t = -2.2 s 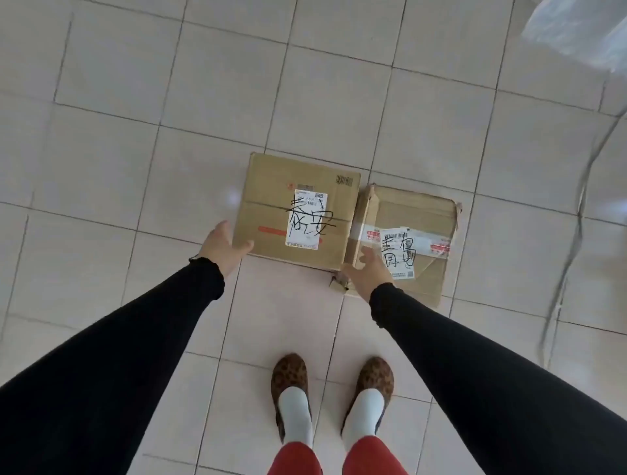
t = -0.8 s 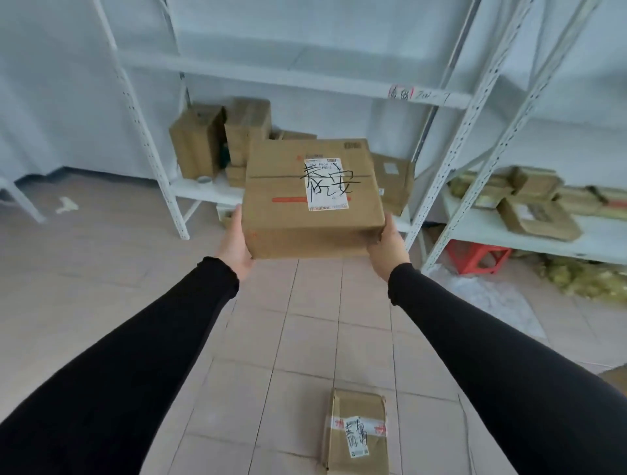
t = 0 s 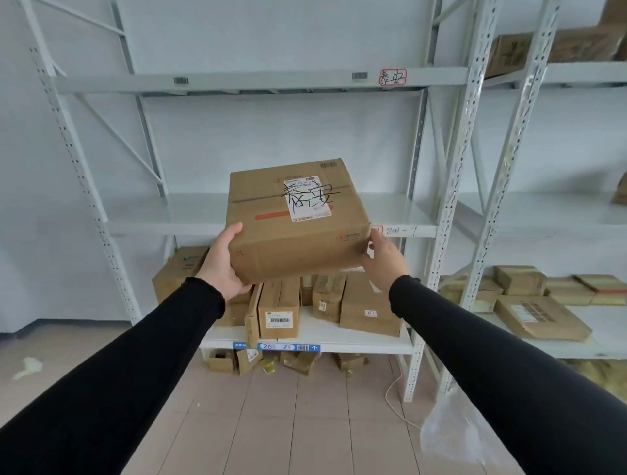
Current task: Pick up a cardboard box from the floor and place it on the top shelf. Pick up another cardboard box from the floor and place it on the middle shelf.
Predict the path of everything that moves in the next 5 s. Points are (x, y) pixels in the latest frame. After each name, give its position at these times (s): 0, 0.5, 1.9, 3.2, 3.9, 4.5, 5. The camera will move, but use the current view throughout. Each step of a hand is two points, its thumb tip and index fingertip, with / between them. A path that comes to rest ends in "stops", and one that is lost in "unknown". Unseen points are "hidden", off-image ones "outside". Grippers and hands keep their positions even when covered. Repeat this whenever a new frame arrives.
brown cardboard box with red stripe and label: (297, 217) (316, 137) (380, 38) (373, 45) stops
left hand: (247, 224)/(252, 231) (266, 135)/(273, 145) (350, 3)/(344, 26) (343, 57)/(329, 43) (307, 144)/(308, 127) (276, 309)/(277, 292) outside
right hand: (363, 252)/(362, 234) (368, 181)/(374, 168) (415, 49)/(420, 60) (412, 59)/(417, 62) (365, 147)/(369, 130) (339, 311)/(341, 294) outside

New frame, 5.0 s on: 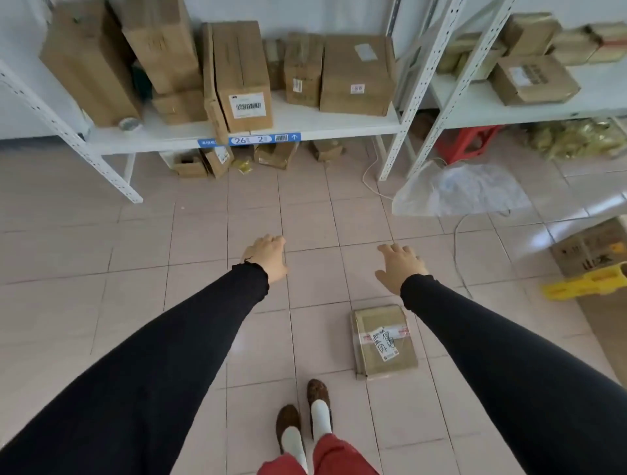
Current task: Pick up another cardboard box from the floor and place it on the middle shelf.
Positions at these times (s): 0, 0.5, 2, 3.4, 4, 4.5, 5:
cardboard box with white and red tape: (383, 341) (383, 341) (383, 332) outside outside outside outside
left hand: (286, 266)/(281, 244) (368, 375)/(353, 356) (378, 352)/(368, 352) outside outside outside outside
right hand: (381, 270)/(381, 247) (452, 372)/(443, 349) (425, 361)/(425, 355) outside outside outside outside

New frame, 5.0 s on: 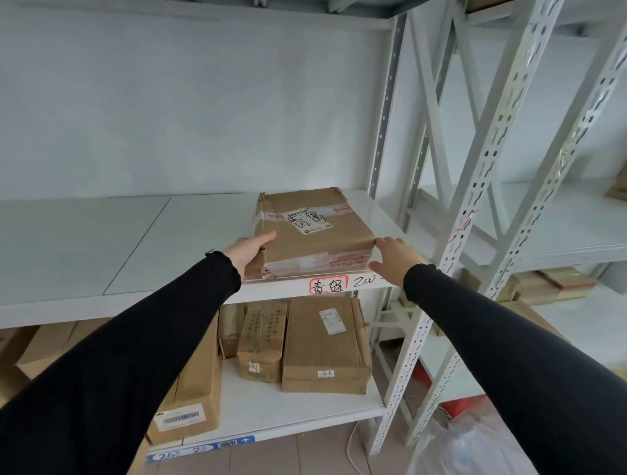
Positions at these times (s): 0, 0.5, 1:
cardboard box with white and red tape: (312, 232) (315, 227) (309, 218)
left hand: (278, 231)/(276, 246) (288, 242)/(276, 234) (281, 233)/(274, 229)
right hand: (372, 261)/(374, 245) (362, 255)/(368, 241) (352, 245)/(361, 233)

